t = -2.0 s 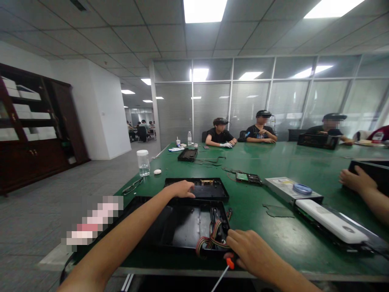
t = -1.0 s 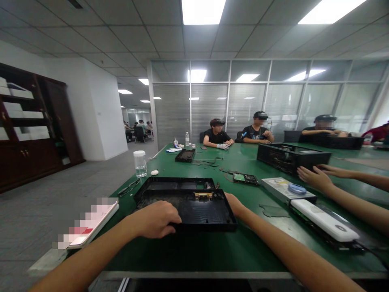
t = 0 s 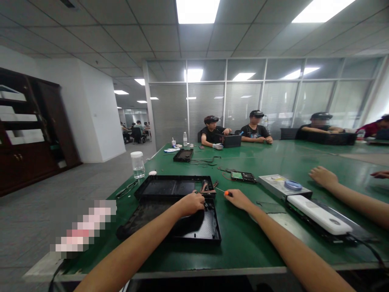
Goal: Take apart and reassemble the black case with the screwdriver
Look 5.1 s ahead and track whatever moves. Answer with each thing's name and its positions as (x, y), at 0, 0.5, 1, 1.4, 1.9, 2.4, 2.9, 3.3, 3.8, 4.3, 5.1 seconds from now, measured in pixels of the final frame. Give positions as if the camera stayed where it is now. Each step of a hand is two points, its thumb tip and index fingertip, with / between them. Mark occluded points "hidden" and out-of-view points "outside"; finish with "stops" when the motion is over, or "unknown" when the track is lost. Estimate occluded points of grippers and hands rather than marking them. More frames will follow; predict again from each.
orange-handled screwdriver: (226, 193) (217, 198) (218, 198) (222, 193) (226, 174) (227, 196) (224, 196) (224, 195) (213, 193) (210, 192) (233, 179)
left hand: (201, 208)/(201, 211) (208, 205)/(212, 206) (211, 207)/(212, 209) (212, 207)/(213, 209) (210, 209)/(213, 212) (211, 209)/(214, 205) (211, 209)/(213, 207) stops
right hand: (225, 196)/(226, 199) (214, 203)/(214, 206) (216, 202)/(214, 203) (219, 197)/(217, 196) (231, 186)/(232, 184) (231, 184)/(234, 190) (229, 186)/(231, 191) (230, 186)/(231, 191) (212, 185)/(216, 185) (207, 182)/(213, 182) (243, 177)/(240, 181)

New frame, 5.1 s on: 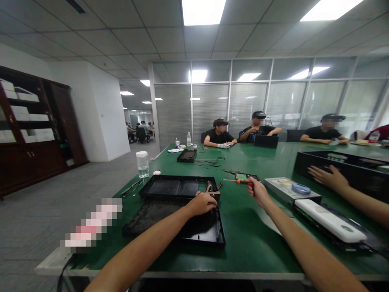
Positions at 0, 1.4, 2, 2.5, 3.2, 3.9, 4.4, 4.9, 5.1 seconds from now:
orange-handled screwdriver: (239, 181) hidden (240, 189) (228, 201) (228, 199) (229, 198) (227, 188) (227, 196) (227, 197)
black case half with ribbon cable: (179, 187) (176, 199) (171, 223) stops
left hand: (215, 209)/(217, 209) (183, 222)/(184, 218) (180, 239)/(179, 232) (193, 204)/(194, 202) (195, 206)/(196, 207) (211, 208)/(214, 210) stops
right hand: (250, 178)/(246, 183) (216, 206)/(215, 204) (242, 191)/(239, 191) (228, 206)/(231, 209) (227, 204)/(229, 207) (228, 202)/(231, 205) (234, 195)/(233, 192) (237, 184)/(235, 189) (236, 185)/(235, 190)

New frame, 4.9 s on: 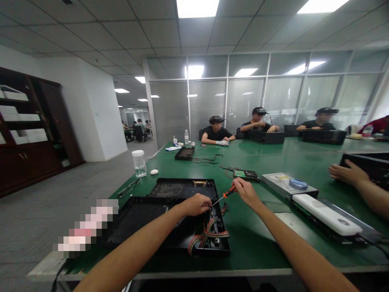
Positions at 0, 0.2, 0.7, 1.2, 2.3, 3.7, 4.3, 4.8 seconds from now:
orange-handled screwdriver: (225, 195) (225, 195) (223, 196) (222, 197) (212, 194) (233, 193) (236, 269) (244, 271)
black case half with ribbon cable: (168, 225) (168, 225) (168, 225) (168, 225) (168, 225) (168, 225) (175, 232) (179, 231)
left hand: (207, 209)/(211, 209) (208, 210)/(211, 209) (207, 209)/(212, 209) (206, 210)/(211, 210) (205, 211)/(209, 212) (191, 201)/(182, 204) (186, 202)/(184, 202) (184, 198)/(184, 196)
right hand: (235, 182)/(233, 187) (234, 183)/(233, 188) (231, 187)/(230, 190) (229, 186)/(229, 190) (211, 183)/(217, 183) (224, 199)/(229, 207) (248, 266)/(236, 259) (245, 263)/(237, 260)

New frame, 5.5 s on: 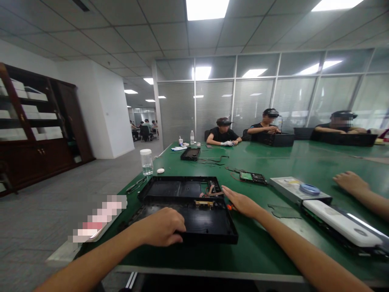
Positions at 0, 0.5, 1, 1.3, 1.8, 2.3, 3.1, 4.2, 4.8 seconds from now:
orange-handled screwdriver: (230, 207) (238, 192) (239, 191) (241, 191) (234, 184) (231, 197) (224, 195) (238, 184) (226, 246)
black case cover with small gold board: (182, 221) (177, 221) (177, 221) (177, 221) (177, 221) (177, 221) (177, 221) (177, 221) (173, 221)
left hand: (182, 244)/(179, 242) (205, 219)/(209, 213) (213, 207)/(212, 208) (216, 208)/(217, 210) (214, 210)/(217, 209) (216, 211)/(218, 205) (215, 211)/(218, 208) (216, 211)/(218, 210) (202, 195)/(203, 185)
right hand: (231, 204)/(222, 193) (232, 195)/(228, 195) (231, 194)/(228, 197) (232, 193)/(230, 196) (239, 192)/(239, 187) (238, 187)/(237, 191) (226, 182)/(228, 184) (248, 183)/(246, 191) (230, 242)/(225, 236)

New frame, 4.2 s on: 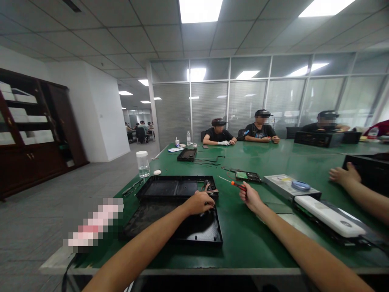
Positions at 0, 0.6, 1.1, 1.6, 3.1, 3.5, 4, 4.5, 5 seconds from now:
orange-handled screwdriver: (233, 183) (222, 242) (225, 252) hidden (226, 193) (227, 191) (227, 191) (227, 183) (228, 194)
black case half with ribbon cable: (176, 188) (176, 187) (178, 185) (183, 209) (174, 223) stops
black case cover with small gold board: (173, 221) (171, 221) (177, 222) (186, 182) (185, 189) stops
left hand: (212, 210)/(214, 209) (199, 194)/(199, 185) (186, 196)/(188, 192) (188, 235)/(190, 233) (192, 200)/(192, 201) (210, 207)/(213, 207) (214, 207)/(216, 208) stops
right hand: (243, 182)/(241, 189) (226, 239)/(221, 233) (232, 245)/(228, 244) (228, 199)/(223, 194) (225, 198)/(227, 201) (226, 195)/(228, 199) (226, 195)/(228, 199) (237, 188)/(234, 185) (236, 184)/(236, 188)

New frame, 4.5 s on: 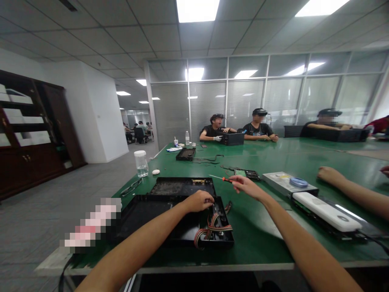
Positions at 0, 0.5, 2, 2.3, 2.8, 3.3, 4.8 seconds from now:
orange-handled screwdriver: (224, 179) (225, 190) (223, 187) (231, 170) (224, 183) (222, 249) (230, 189)
black case half with ribbon cable: (172, 221) (172, 221) (172, 221) (172, 221) (172, 221) (174, 222) (178, 185)
black case cover with small gold board: (184, 187) (184, 187) (184, 187) (184, 187) (184, 187) (183, 187) (176, 217)
left hand: (212, 205)/(214, 204) (212, 205)/(215, 204) (210, 203)/(213, 203) (211, 201)/(213, 200) (188, 211)/(187, 209) (189, 195)/(188, 195) (181, 237)/(180, 236)
right hand: (234, 183)/(231, 181) (233, 179)/(233, 184) (225, 177)/(230, 182) (239, 171)/(237, 177) (221, 194)/(223, 196) (229, 249)/(225, 242) (236, 191)/(229, 188)

